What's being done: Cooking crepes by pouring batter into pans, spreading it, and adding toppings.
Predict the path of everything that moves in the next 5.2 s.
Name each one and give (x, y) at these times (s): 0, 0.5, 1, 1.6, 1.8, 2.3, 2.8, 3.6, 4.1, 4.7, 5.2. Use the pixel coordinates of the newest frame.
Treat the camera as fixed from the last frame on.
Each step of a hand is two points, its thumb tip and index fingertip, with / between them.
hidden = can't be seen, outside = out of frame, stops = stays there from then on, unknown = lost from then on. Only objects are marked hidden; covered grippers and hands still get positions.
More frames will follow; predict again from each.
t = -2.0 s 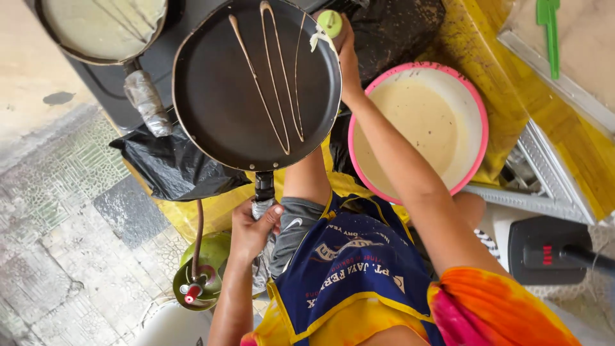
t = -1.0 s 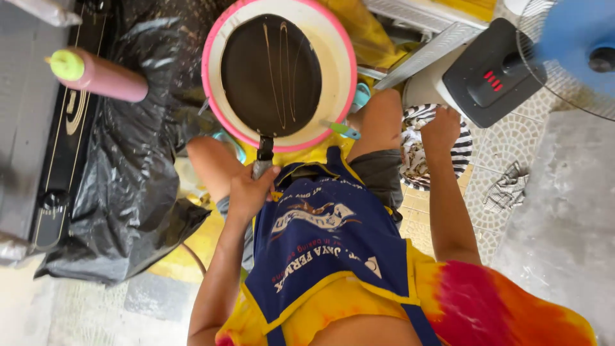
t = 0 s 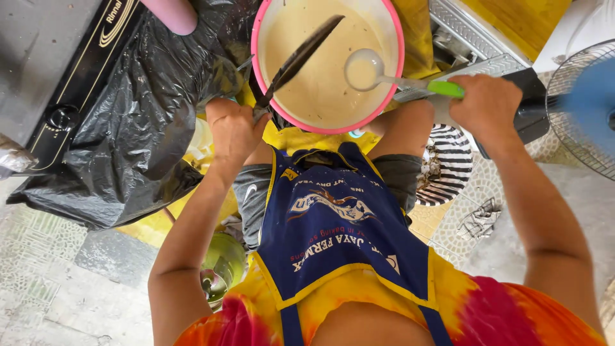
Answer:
black frying pan with wrapped handle: (306, 52) (291, 26) (275, 24) (334, 63) (345, 61) (354, 54) (356, 51) (318, 58) (290, 48) outside outside
ladle with green handle: (404, 83) (362, 37) (346, 28) (372, 57) (374, 56) (397, 34) (378, 36) (358, 113) hidden hidden (362, 123)
left hand: (271, 117)/(248, 124) (275, 87)/(277, 108) (290, 116)/(296, 127) (313, 103)/(306, 123) (317, 124)/(307, 136) (318, 133)/(313, 144) (315, 134)/(312, 147) (260, 122)/(260, 126) (287, 127)/(274, 131) (208, 129)/(222, 137) outside/(19, 130)
right hand: (458, 102)/(449, 78) (421, 86)/(416, 57) (414, 76)/(404, 50) (416, 99)/(418, 78) (416, 101)/(420, 81) (439, 97)/(442, 72) (428, 91)/(428, 64) (365, 112)/(379, 117) (324, 134)/(326, 109) outside (169, 31)/(129, 27)

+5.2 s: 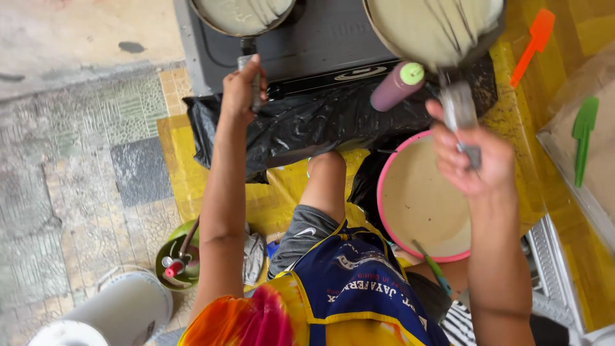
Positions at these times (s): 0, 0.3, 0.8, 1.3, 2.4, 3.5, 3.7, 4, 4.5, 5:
black frying pan with wrapped handle: (243, 6) outside hidden hidden (242, 11) stops
black frying pan with wrapped handle: (434, 14) (554, 166) outside outside (370, 131) (373, 130) (295, 95) (356, 122) (426, 177) (446, 164)
squeeze bottle with green cap: (397, 86) (397, 86) (397, 86) (397, 86) (449, 161) (476, 143) (394, 88) stops
ladle with green handle: (426, 258) (426, 258) (426, 258) (426, 258) (426, 258) (426, 258) (426, 258) (426, 258) (458, 241) (491, 249)
left hand: (257, 56)/(263, 75) (251, 51)/(252, 60) unknown
right hand: (462, 135)/(432, 111) (551, 274)/(527, 238) outside outside (425, 157)/(454, 142) (460, 136)/(490, 121) (375, 95)/(413, 71) (390, 146)/(404, 130) (481, 264)/(481, 265) (537, 300)/(539, 282)

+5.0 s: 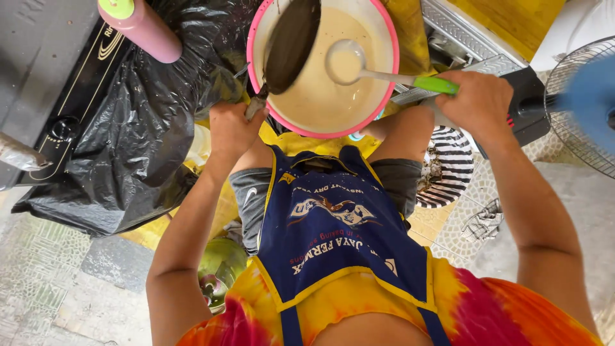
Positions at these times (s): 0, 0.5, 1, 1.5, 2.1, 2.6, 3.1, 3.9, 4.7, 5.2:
black frying pan with wrapped handle: (292, 40) (260, 29) (261, 40) (318, 70) (336, 56) (348, 56) (337, 60) (333, 57) (297, 11) outside
ladle with green handle: (392, 78) (351, 32) (332, 46) (358, 58) (383, 62) (366, 44) (376, 43) (366, 119) stops
left hand: (267, 111)/(243, 123) (252, 88)/(256, 113) (280, 128)/(290, 134) (292, 109)/(294, 127) (313, 141)/(308, 150) (319, 148)/(314, 153) (303, 142)/(300, 149) (267, 121)/(260, 111) (299, 104)/(295, 115) outside
right hand: (443, 94)/(437, 74) (404, 72)/(396, 45) (396, 84)/(380, 61) (402, 99)/(404, 74) (433, 105)/(432, 83) (415, 99)/(412, 72) (420, 96)/(423, 71) (385, 129)/(381, 117) outside outside

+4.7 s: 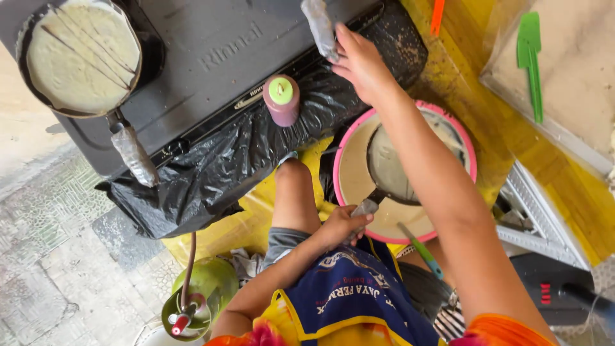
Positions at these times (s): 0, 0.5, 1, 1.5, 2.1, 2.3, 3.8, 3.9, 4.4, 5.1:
black frying pan with wrapped handle: (415, 159) outside outside outside outside outside hidden hidden hidden hidden
black frying pan with wrapped handle: (309, 2) outside (583, 141) outside outside (435, 47) (404, 202) (403, 200) (315, 154) (350, 167)
squeeze bottle with green cap: (282, 101) (282, 101) (282, 101) (282, 101) (282, 101) (282, 101) (442, 250) (464, 232) (418, 147) (318, 106)
left hand: (372, 215)/(363, 219) (326, 11)/(326, 24) (310, 17)/(317, 21) (363, 165)/(374, 176) (431, 190)/(426, 176) (457, 222)/(446, 177) (357, 254)/(348, 261) (357, 252)/(347, 261) (287, 249)/(288, 257) (304, 262)/(299, 269)
right hand: (340, 34)/(332, 35) (477, 53)/(454, 38) (570, 235)/(552, 220) (610, 224)/outside outside (450, 185)/(430, 191) (431, 256)/(446, 229) (440, 240)/(463, 220) (406, 134)/(439, 114) (476, 163)/(477, 163)

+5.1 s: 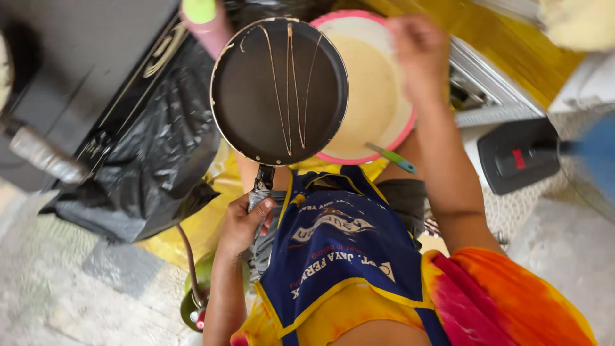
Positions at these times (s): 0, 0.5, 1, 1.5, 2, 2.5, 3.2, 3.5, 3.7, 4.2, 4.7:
black frying pan with wrapped handle: (279, 91) (346, 93) (333, 96) (339, 87) (325, 66) (316, 62) (371, 96) (375, 88) (385, 87) (378, 92) (357, 107)
ladle with green handle: (381, 152) (381, 152) (394, 129) (420, 121) (397, 80) (385, 77) (387, 97) (425, 91) (408, 85) (401, 127) (375, 151)
left hand: (270, 202)/(270, 211) (313, 173)/(307, 186) (302, 162)/(281, 173) (298, 142)/(275, 146) (301, 119)/(298, 140) (315, 142)/(320, 151) (334, 146)/(324, 159) (331, 156)/(325, 166) (334, 156)/(330, 168) (302, 147)/(289, 152) (299, 154)/(294, 154)
right hand: (395, 35)/(396, 35) (460, 183)/(468, 171) (420, 141)/(412, 143) (472, 141)/(463, 119) (449, 121)/(441, 98) (436, 122)/(431, 97) (423, 138)/(428, 117) (450, 141)/(461, 121) (437, 133)/(449, 114) (426, 150)/(426, 138) (391, 167)/(388, 154)

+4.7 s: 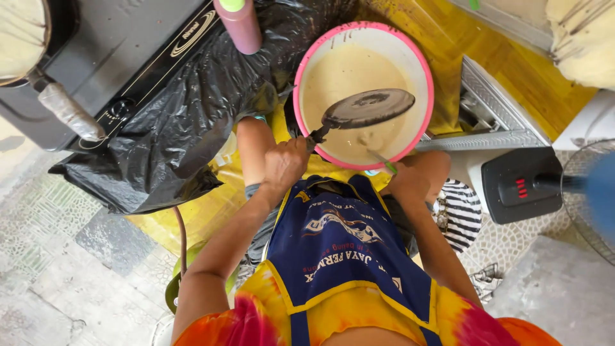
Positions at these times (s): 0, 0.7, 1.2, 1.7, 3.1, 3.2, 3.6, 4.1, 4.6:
black frying pan with wrapped handle: (13, 34) (13, 34) (102, 9) (290, 2) outside outside (100, 102) (261, 105) (372, 121)
black frying pan with wrapped handle: (368, 109) (341, 101) (106, 53) outside hidden hidden outside hidden hidden
squeeze bottle with green cap: (239, 22) (239, 22) (239, 22) (239, 22) (239, 22) (239, 22) (239, 22) (349, 76) (406, 160)
ladle with green handle: (380, 159) hidden hidden (387, 170) stops
left hand: (307, 148)/(302, 147) (311, 149)/(304, 152) (155, 131)/(172, 147) (51, 104)/(78, 108) (387, 128)/(369, 84) (371, 130)/(352, 97) (196, 194)/(195, 206) (269, 188)/(258, 198) (340, 187)/(330, 189)
right hand: (394, 176)/(392, 164) (176, 127)/(178, 128) outside (376, 116)/(340, 98) (447, 76)/(418, 90) (370, 106)/(349, 112) (239, 65)/(271, 12) (335, 87)/(346, 50) (396, 168)/(409, 142)

